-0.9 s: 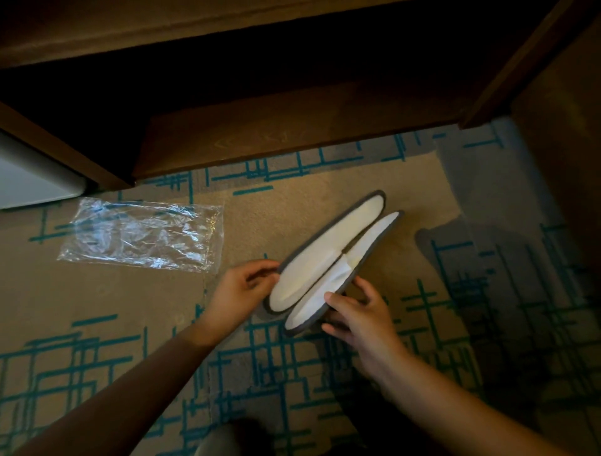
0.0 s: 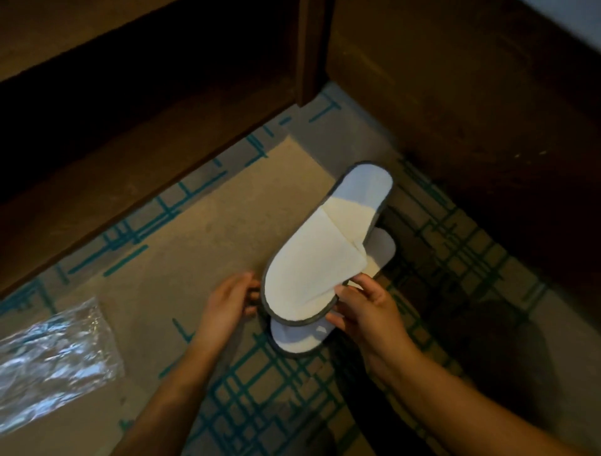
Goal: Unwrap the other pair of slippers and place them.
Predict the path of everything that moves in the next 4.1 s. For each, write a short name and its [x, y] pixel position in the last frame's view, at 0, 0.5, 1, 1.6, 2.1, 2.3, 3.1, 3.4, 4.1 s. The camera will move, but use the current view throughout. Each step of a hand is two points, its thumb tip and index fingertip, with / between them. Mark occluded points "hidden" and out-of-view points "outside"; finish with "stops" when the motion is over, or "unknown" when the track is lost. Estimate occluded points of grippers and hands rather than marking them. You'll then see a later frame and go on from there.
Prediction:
white slipper with grey trim: [326, 244] [264, 218] [276, 246] [287, 245] [335, 235] [343, 225] [347, 209] stops
white slipper with grey trim: [369, 263] [335, 284] [339, 282] [338, 284] [380, 274] [388, 266] [393, 246] stops
left hand: [251, 274]/[264, 279] [202, 237]/[210, 218] [222, 261]/[218, 239] [221, 297]/[266, 264] [283, 287]/[312, 253] [290, 280]/[316, 244] [293, 258]/[315, 224] stops
right hand: [332, 284]/[327, 270] [272, 362]/[280, 307] [286, 351]/[292, 310] [284, 366]/[304, 314] [322, 347]/[347, 300] [330, 341]/[352, 293] [340, 301]/[359, 261] [341, 298]/[359, 258] [344, 296]/[358, 259]

